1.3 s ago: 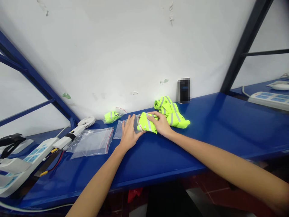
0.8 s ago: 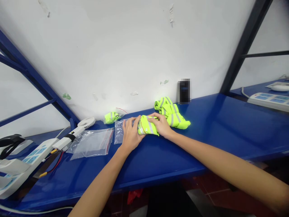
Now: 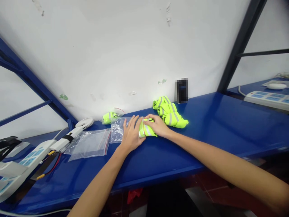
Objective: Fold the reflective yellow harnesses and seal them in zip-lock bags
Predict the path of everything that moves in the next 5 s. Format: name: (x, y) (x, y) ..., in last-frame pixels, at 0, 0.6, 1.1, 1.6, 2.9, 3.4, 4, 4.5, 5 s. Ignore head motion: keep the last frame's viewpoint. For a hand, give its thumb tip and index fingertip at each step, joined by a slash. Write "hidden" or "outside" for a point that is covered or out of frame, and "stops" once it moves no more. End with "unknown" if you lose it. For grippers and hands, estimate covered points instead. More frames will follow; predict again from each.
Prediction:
reflective yellow harness: (146, 128) (141, 127) (140, 129) (136, 133) (132, 132) (138, 142) (146, 152) (146, 150) (145, 153)
clear zip-lock bag: (126, 129) (125, 129) (127, 132) (128, 133) (132, 132) (138, 141) (145, 150) (144, 149) (144, 152)
left hand: (144, 135)/(143, 118) (143, 135)/(139, 117) (144, 135)/(142, 119) (143, 136)/(143, 119) (133, 128)/(130, 122) (134, 129)/(135, 127) (135, 127)/(132, 137) (141, 131)/(140, 133) (141, 133)/(141, 132)
right hand: (145, 121)/(144, 121) (142, 129)/(141, 116) (140, 132)/(143, 120) (140, 131)/(140, 126) (139, 138)/(136, 123) (147, 124)/(143, 116) (142, 126)/(145, 130) (143, 128)/(144, 130) (144, 129)/(142, 130)

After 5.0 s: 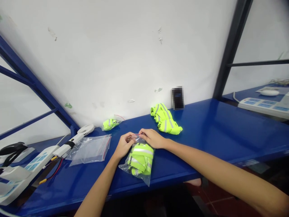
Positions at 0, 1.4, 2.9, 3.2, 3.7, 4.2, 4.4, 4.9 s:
reflective yellow harness: (141, 159) (139, 156) (132, 148) stops
clear zip-lock bag: (140, 159) (138, 156) (132, 146) (132, 145) (133, 148) stops
left hand: (137, 140)/(137, 138) (140, 135)/(140, 136) (127, 127)/(125, 125) (133, 124)/(135, 121) (140, 130)/(141, 130) stops
right hand: (140, 136)/(139, 137) (140, 134)/(140, 136) (143, 129)/(143, 130) (143, 128)/(142, 129) (142, 129)/(142, 131) stops

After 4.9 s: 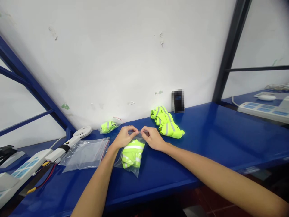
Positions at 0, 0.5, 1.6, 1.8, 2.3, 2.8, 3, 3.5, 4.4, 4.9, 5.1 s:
reflective yellow harness: (132, 154) (134, 155) (132, 158) (133, 135) (129, 121) stops
clear zip-lock bag: (131, 153) (133, 154) (131, 156) (134, 133) (130, 120) stops
reflective yellow harness: (172, 130) (172, 130) (172, 130) (172, 130) (172, 130) (172, 130) (167, 133) (138, 148) (147, 144) (150, 148) (148, 147)
left hand: (140, 132)/(140, 134) (138, 134)/(138, 136) (119, 123)/(124, 130) (105, 124)/(114, 126) (125, 127)/(128, 132) (138, 134)/(138, 128) (139, 134)/(140, 130) (125, 128)/(129, 130) (127, 127)/(130, 124) (141, 133)/(140, 126) (134, 126)/(135, 126)
right hand: (142, 133)/(142, 136) (142, 135)/(143, 139) (140, 141)/(134, 140) (141, 126)/(137, 124) (136, 118)/(135, 120) (164, 126)/(162, 126) (168, 131)/(163, 130) (145, 152)/(137, 140) (146, 130)/(145, 128) (150, 123)/(150, 128) (150, 124)/(147, 129)

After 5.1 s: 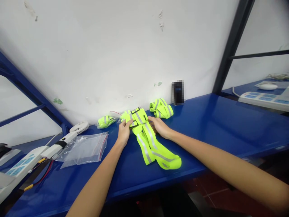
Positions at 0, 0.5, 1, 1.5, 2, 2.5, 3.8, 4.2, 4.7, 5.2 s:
reflective yellow harness: (148, 140) (151, 160) (148, 160) (143, 159) (149, 160) (150, 160) (151, 164) stops
left hand: (133, 119)/(134, 119) (134, 118)/(141, 121) (142, 127)/(136, 112) (132, 117)/(134, 119) (137, 121)/(143, 119) (139, 122)/(141, 119) (142, 125)/(143, 122) (146, 127)/(145, 122) (145, 126)/(145, 121) (146, 128)/(144, 122)
right hand: (149, 116)/(146, 122) (147, 127)/(140, 119) (148, 116)/(148, 111) (143, 131)/(142, 122) (146, 119)/(147, 116) (146, 118)/(148, 114) (146, 122)/(144, 117) stops

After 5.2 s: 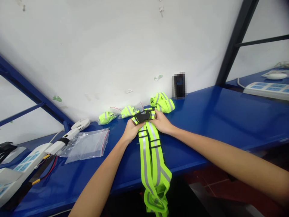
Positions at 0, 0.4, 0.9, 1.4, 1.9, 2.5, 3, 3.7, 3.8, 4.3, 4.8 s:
left hand: (147, 123)/(144, 117) (147, 124)/(144, 117) (145, 121)/(140, 116) (146, 120)/(144, 117) (148, 121)/(146, 116) (146, 119)/(146, 114) (148, 122)/(144, 113) (148, 123)/(144, 114) (148, 123)/(143, 114) (146, 122)/(139, 112) (134, 112)/(140, 114)
right hand: (145, 118)/(145, 113) (145, 120)/(145, 111) (145, 119)/(142, 111) (147, 116)/(144, 109) (148, 115)/(146, 107) (149, 115)/(147, 104) (146, 118)/(144, 111) (149, 119)/(142, 112) (148, 119)/(142, 113) (146, 120)/(140, 116) (147, 120)/(141, 117)

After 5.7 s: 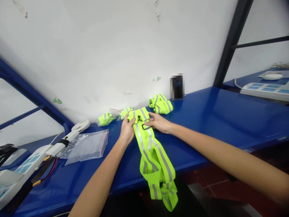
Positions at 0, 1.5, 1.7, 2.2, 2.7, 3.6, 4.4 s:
left hand: (137, 117)/(133, 111) (138, 117)/(136, 115) (138, 118)/(137, 114) (139, 118)/(136, 114) (139, 119)/(135, 113) (139, 118)/(136, 112) (139, 121)/(132, 118)
right hand: (144, 124)/(142, 116) (145, 121)/(142, 113) (145, 122)/(142, 112) (146, 121)/(142, 112) (145, 122)/(142, 115) (146, 122)/(145, 117) (143, 123)/(140, 109)

